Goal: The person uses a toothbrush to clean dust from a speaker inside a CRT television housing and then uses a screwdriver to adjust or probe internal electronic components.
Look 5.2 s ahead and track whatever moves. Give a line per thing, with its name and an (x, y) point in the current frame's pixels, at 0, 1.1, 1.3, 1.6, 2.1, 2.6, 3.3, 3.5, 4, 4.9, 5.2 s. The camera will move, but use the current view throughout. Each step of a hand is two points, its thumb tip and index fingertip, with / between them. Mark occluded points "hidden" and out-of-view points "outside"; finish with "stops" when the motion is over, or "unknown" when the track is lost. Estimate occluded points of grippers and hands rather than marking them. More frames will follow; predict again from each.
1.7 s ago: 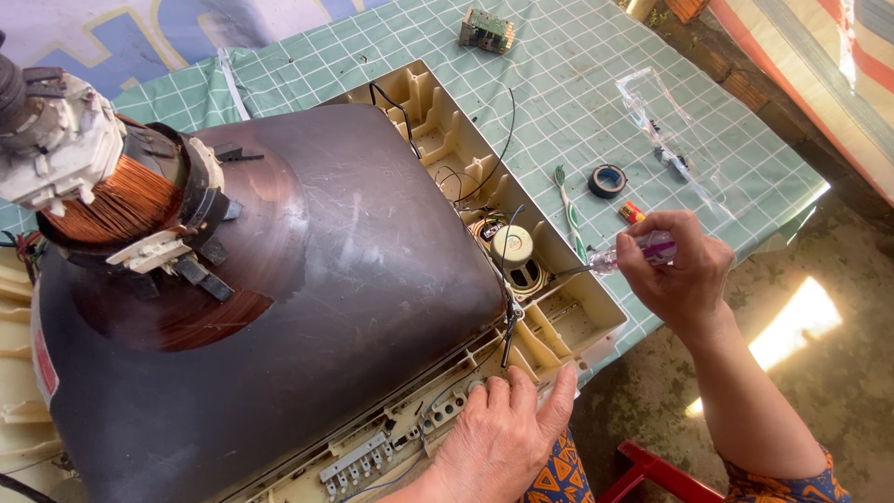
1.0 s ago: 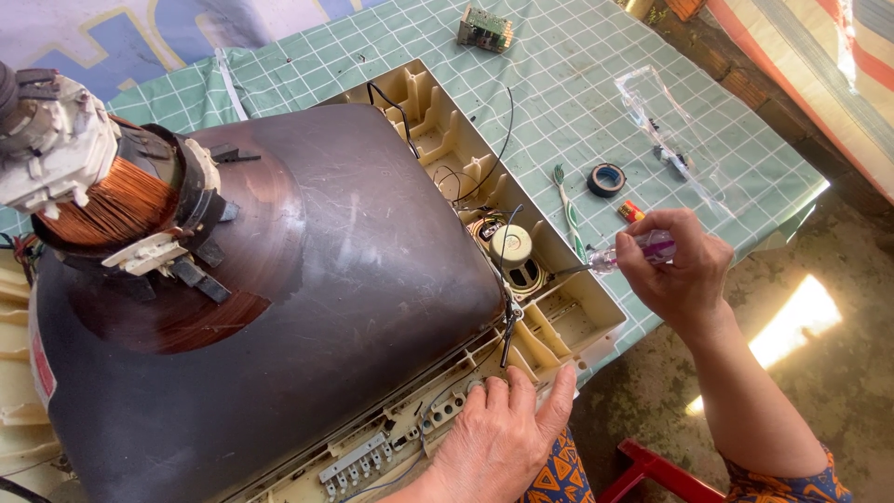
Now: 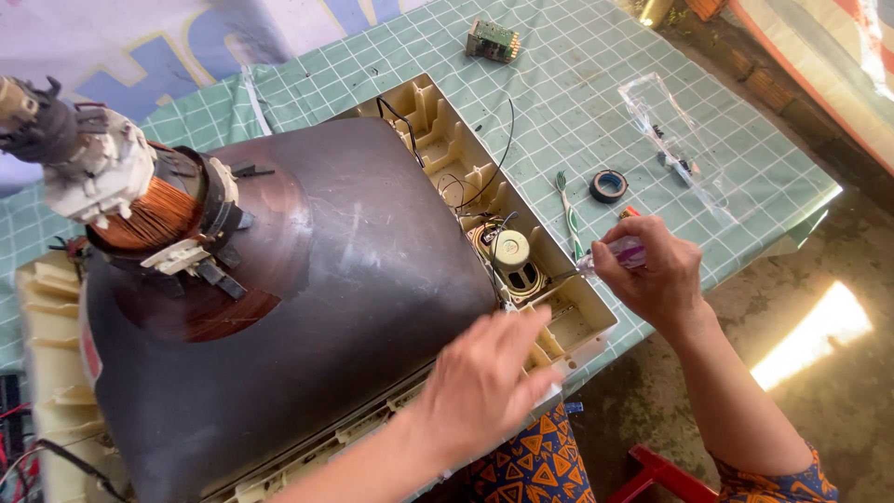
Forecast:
screwdriver with clear purple handle: (617, 256) (597, 265) (597, 254) (597, 255) (585, 247) (586, 242) (594, 240) (601, 246) (583, 248) (591, 250) (591, 245)
left hand: (562, 374)/(553, 308) (582, 268)/(591, 253) (587, 270)/(583, 247) (597, 271)/(602, 236) (585, 265)/(579, 255) (581, 263)/(593, 243) (593, 261)/(595, 235) (595, 264)/(597, 243) (586, 265)/(582, 251) (589, 272)/(584, 253) (609, 272)/(596, 248)
right hand: (599, 242)/(615, 237) (573, 250)/(588, 242) (572, 239)/(593, 237) (571, 243)/(591, 232) (580, 259)/(582, 216) (582, 249)/(594, 203) (583, 242)/(608, 205) (585, 254)/(608, 214) (570, 258)/(582, 214) (576, 252)/(607, 223) (588, 257)/(604, 217)

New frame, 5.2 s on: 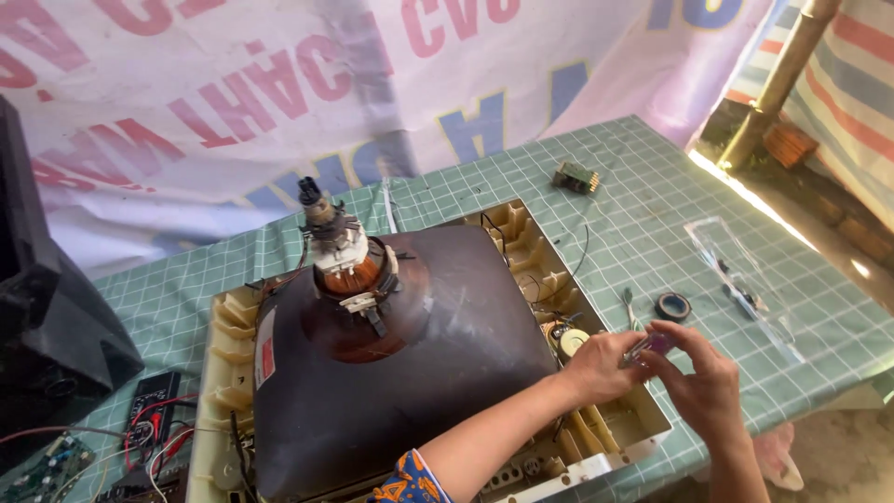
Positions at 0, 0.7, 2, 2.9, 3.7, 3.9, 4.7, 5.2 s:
left hand: (660, 372)/(651, 352) (651, 364)/(646, 349) (643, 368)/(641, 348) (635, 367)/(637, 348) (641, 370)/(638, 347) (633, 372)/(632, 353) (639, 369)/(635, 357) (644, 368)/(637, 359)
right hand: (642, 358)/(656, 326) (641, 357)/(646, 322) (634, 346)/(643, 319) (626, 351)/(647, 326) (632, 353)/(647, 322) (626, 358)/(638, 321) (628, 355)/(649, 324) (628, 358)/(637, 325)

